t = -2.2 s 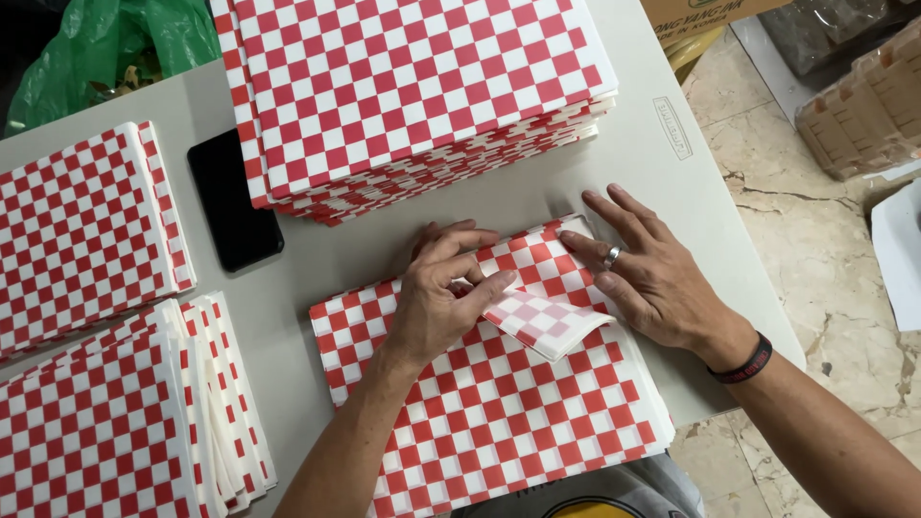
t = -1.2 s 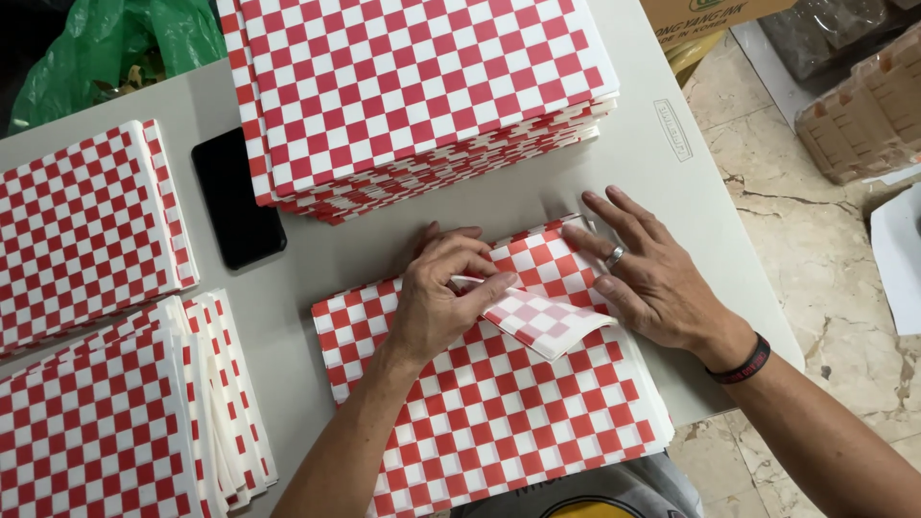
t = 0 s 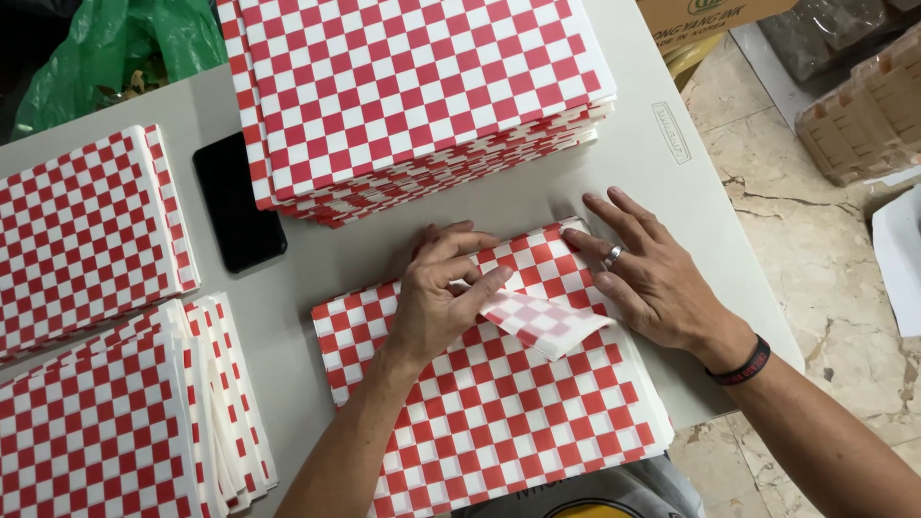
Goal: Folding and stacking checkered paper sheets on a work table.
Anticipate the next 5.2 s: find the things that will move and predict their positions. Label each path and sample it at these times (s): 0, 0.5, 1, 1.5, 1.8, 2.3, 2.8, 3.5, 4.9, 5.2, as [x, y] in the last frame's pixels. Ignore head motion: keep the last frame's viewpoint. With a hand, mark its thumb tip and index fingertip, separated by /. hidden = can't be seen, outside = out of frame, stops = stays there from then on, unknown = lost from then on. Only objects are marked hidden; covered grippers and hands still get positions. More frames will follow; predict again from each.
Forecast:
left hand: [509, 274]/[485, 295] [508, 283]/[495, 257] [511, 276]/[486, 295] [511, 276]/[486, 294] [509, 277]/[485, 255] [508, 275]/[481, 294] [504, 269]/[485, 301] [500, 267]/[487, 298] stops
right hand: [595, 277]/[567, 233] [602, 271]/[575, 219] [589, 283]/[566, 245] [589, 287]/[561, 235] [603, 273]/[575, 215] [591, 283]/[562, 237] [606, 271]/[574, 228] [604, 274]/[572, 223] [589, 283]/[555, 241] [609, 269]/[575, 220]

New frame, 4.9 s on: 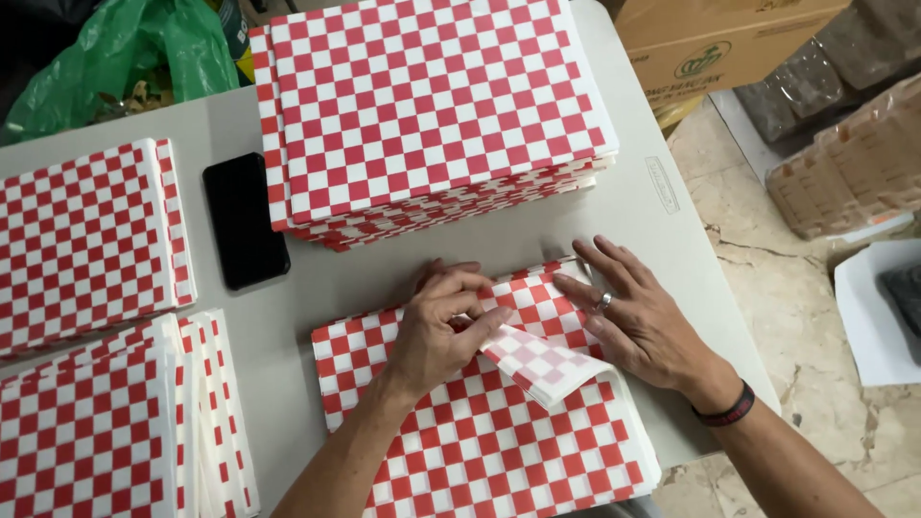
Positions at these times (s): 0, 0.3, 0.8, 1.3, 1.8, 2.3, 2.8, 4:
right hand: [586, 322]/[554, 280] [605, 311]/[573, 262] [594, 312]/[566, 272] [597, 321]/[566, 269] [591, 318]/[561, 276] [609, 314]/[578, 255] [596, 322]/[563, 277] [603, 311]/[570, 272]

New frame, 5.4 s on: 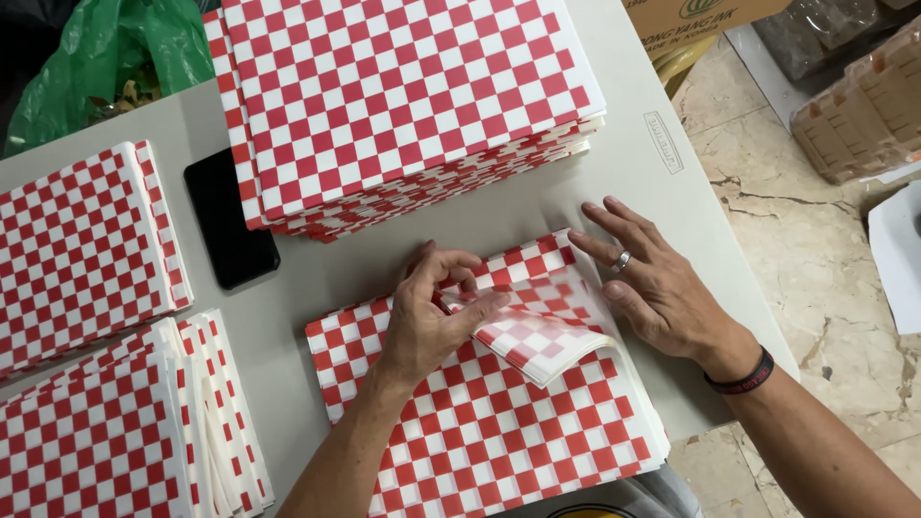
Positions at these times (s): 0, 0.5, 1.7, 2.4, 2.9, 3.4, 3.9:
left hand: [504, 303]/[477, 279] [504, 289]/[477, 310] [495, 296]/[499, 289] [503, 299]/[484, 295] [505, 299]/[495, 292] [480, 287]/[473, 318] [503, 298]/[477, 312]
right hand: [605, 289]/[569, 238] [586, 294]/[556, 247] [602, 290]/[569, 232] [597, 301]/[559, 245] [603, 293]/[570, 229] [597, 291]/[562, 246] [589, 308]/[551, 267]

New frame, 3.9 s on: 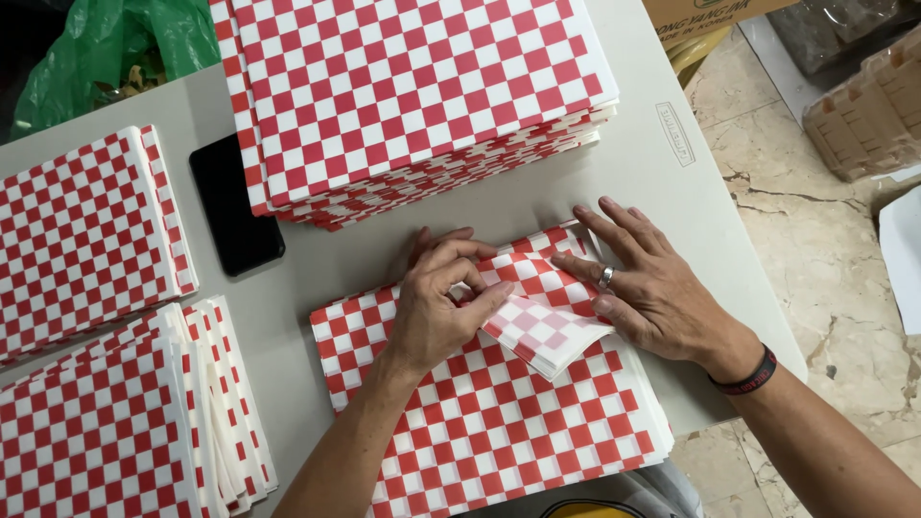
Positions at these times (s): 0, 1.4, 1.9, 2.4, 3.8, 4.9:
left hand: [509, 289]/[483, 302] [507, 287]/[478, 309] [511, 292]/[490, 285] [483, 290]/[491, 288] [507, 282]/[476, 305] [506, 287]/[493, 270]
right hand: [595, 300]/[558, 258] [600, 295]/[566, 251] [618, 283]/[588, 219] [619, 285]/[585, 224] [599, 295]/[565, 247] [618, 286]/[581, 230]

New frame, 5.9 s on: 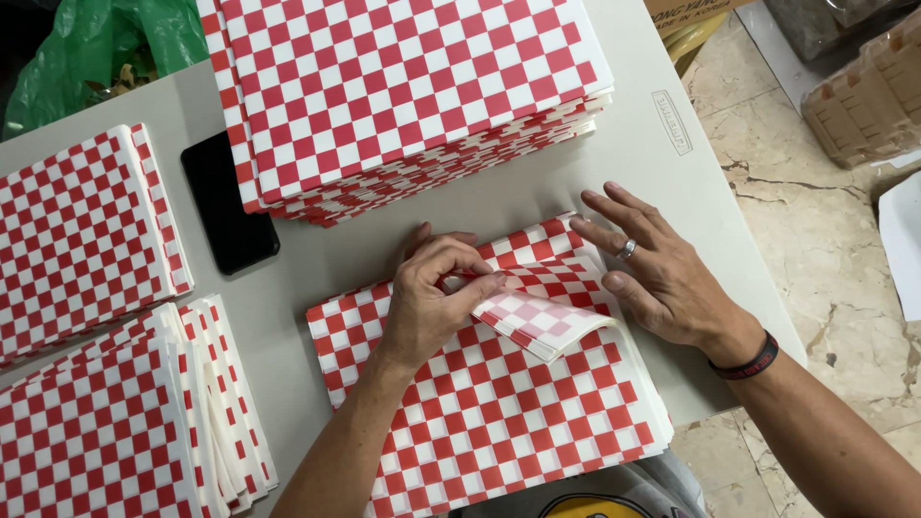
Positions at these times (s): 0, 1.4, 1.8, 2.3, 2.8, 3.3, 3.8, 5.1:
stack of red-and-white checkered paper sheets: [498, 370] [496, 378] [496, 377] [491, 379] [490, 373] [487, 371] [491, 373] [480, 385]
left hand: [505, 284]/[488, 280] [486, 284]/[491, 280] [491, 283]/[498, 271] [466, 260]/[493, 270] [493, 281]/[469, 305] [496, 282]/[477, 306] [502, 289]/[480, 293] [504, 291]/[482, 297]
right hand: [612, 279]/[575, 223] [584, 257]/[580, 271] [578, 269]/[584, 276] [616, 409]/[542, 324] [606, 261]/[589, 220] [586, 266]/[565, 235] [578, 272]/[556, 242] [586, 274]/[553, 243]

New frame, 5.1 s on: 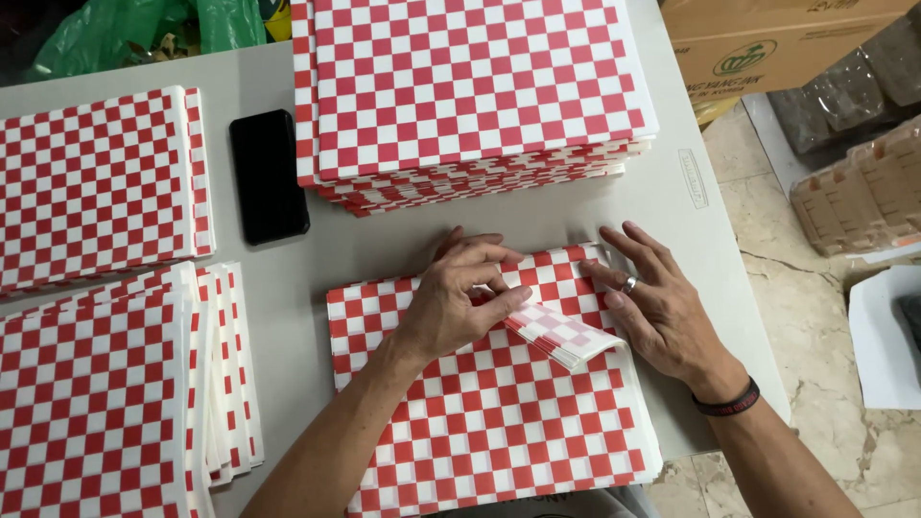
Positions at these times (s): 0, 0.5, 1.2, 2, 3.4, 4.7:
stack of red-and-white checkered paper sheets: [494, 386] [506, 377] [512, 393] [520, 385] stops
left hand: [531, 298]/[507, 302] [532, 297]/[510, 300] [527, 280]/[502, 301] [534, 294]/[503, 301] [541, 290]/[508, 300] [532, 283]/[505, 304]
right hand: [611, 294]/[582, 262] [621, 299]/[584, 261] [622, 299]/[603, 280] [621, 294]/[589, 264] [616, 296]/[590, 268] [624, 291]/[594, 260]

